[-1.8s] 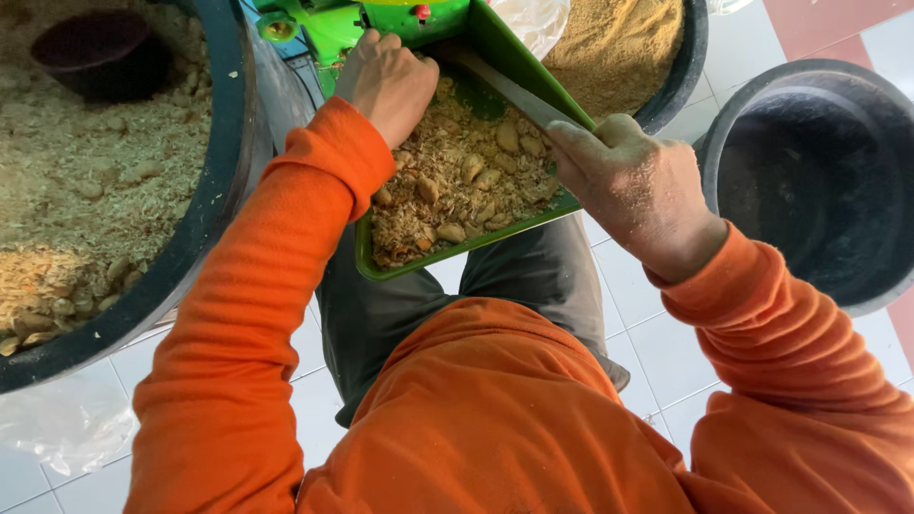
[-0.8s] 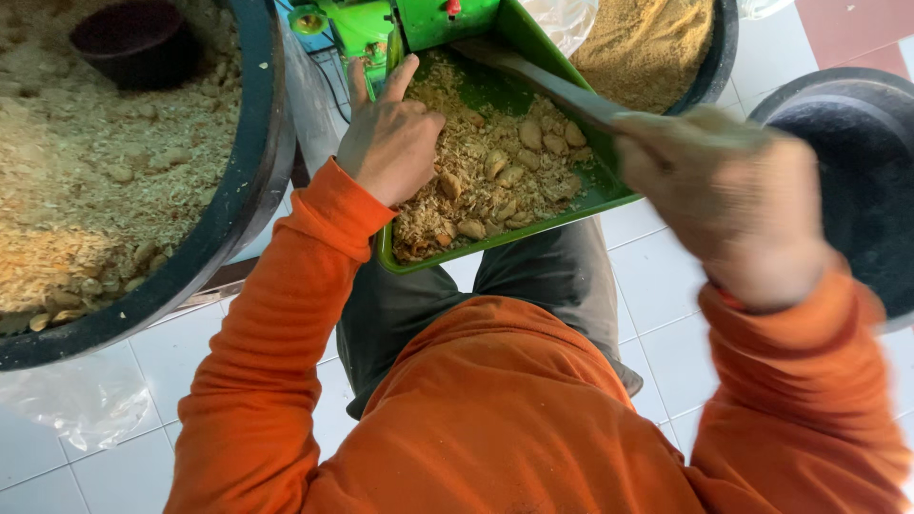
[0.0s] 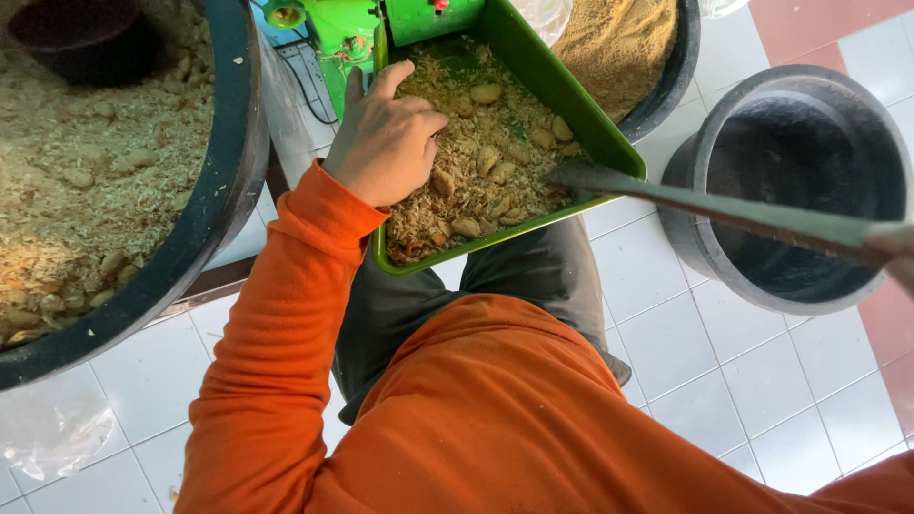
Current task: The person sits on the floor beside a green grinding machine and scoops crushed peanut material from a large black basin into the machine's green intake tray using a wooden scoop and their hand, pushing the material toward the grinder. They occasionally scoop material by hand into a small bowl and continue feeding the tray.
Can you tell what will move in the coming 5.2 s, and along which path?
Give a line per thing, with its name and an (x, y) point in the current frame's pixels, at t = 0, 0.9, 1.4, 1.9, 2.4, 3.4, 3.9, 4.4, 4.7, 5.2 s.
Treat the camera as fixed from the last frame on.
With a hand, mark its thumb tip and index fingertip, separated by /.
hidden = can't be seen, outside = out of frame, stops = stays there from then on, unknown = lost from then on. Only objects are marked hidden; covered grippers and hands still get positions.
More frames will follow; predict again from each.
long wooden scoop: (721, 208) (577, 131) (528, 89) (761, 178) (655, 152) (552, 95) (545, 96) (528, 129) (515, 107) (537, 97)
left hand: (427, 135)/(438, 128) (426, 137)/(433, 135) (428, 138)/(434, 129) (430, 136)/(435, 131) (434, 138)/(438, 131) (430, 142)/(432, 133) (430, 145)/(426, 139) (434, 150)/(432, 135) stops
right hand: (774, 212)/(762, 194) (631, 191)/(642, 164) (557, 119)/(562, 99) (759, 195)/(752, 170) (751, 212)/(740, 178) (612, 147)/(611, 124) (614, 153)/(613, 134) (580, 183)/(583, 159) (539, 148)/(542, 133) (575, 134)/(579, 121)

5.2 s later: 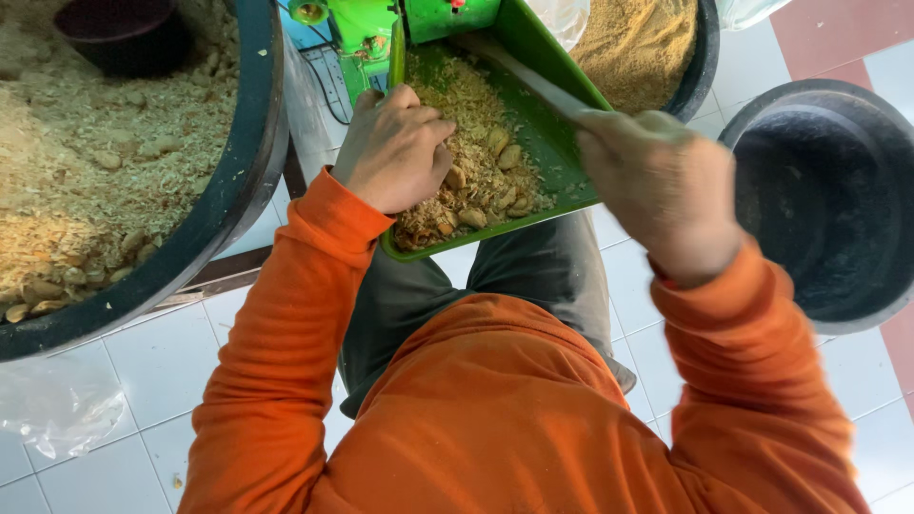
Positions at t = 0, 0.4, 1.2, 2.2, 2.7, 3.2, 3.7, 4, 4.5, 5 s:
long wooden scoop: (547, 91) (556, 103) (651, 137) (579, 108) (576, 118) (572, 113) (599, 128) (612, 120) (602, 136) (582, 117)
left hand: (441, 151)/(444, 134) (455, 147)/(456, 133) (481, 140)/(474, 119) (415, 98)/(414, 106) (409, 104)/(417, 113) (408, 96)/(404, 91) (410, 96)/(403, 86) (396, 98)/(402, 88) (400, 96)/(418, 84) (393, 94)/(392, 100)
right hand: (583, 128)/(588, 117) (602, 153)/(607, 135) (774, 209)/(763, 179) (628, 156)/(639, 143) (622, 163)/(627, 149) (595, 148)/(607, 128) (627, 162)/(643, 146) (637, 149)/(649, 139) (649, 202)/(663, 185) (611, 160)/(625, 152)

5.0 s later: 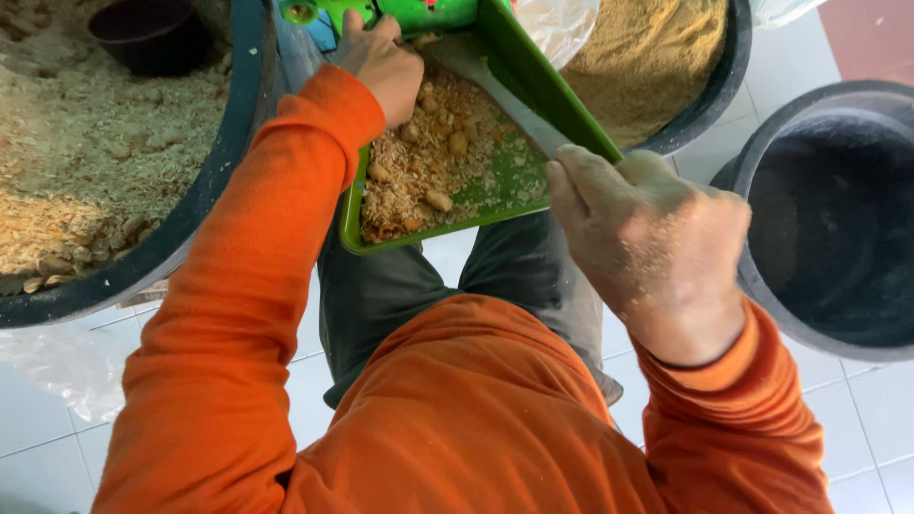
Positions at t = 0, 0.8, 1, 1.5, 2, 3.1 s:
long wooden scoop: (521, 114) (507, 106) (496, 97) (589, 139) (505, 90) (525, 100)
left hand: (388, 92)/(386, 99) (394, 98)/(399, 99) (395, 105)/(403, 105) (411, 75)/(415, 92) (403, 80)/(404, 95) (393, 123)/(389, 139)
right hand: (551, 158)/(568, 151) (530, 140)/(549, 127) (517, 139)/(528, 122) (652, 195)/(668, 170) (530, 132)/(544, 114) (569, 146)/(578, 133)

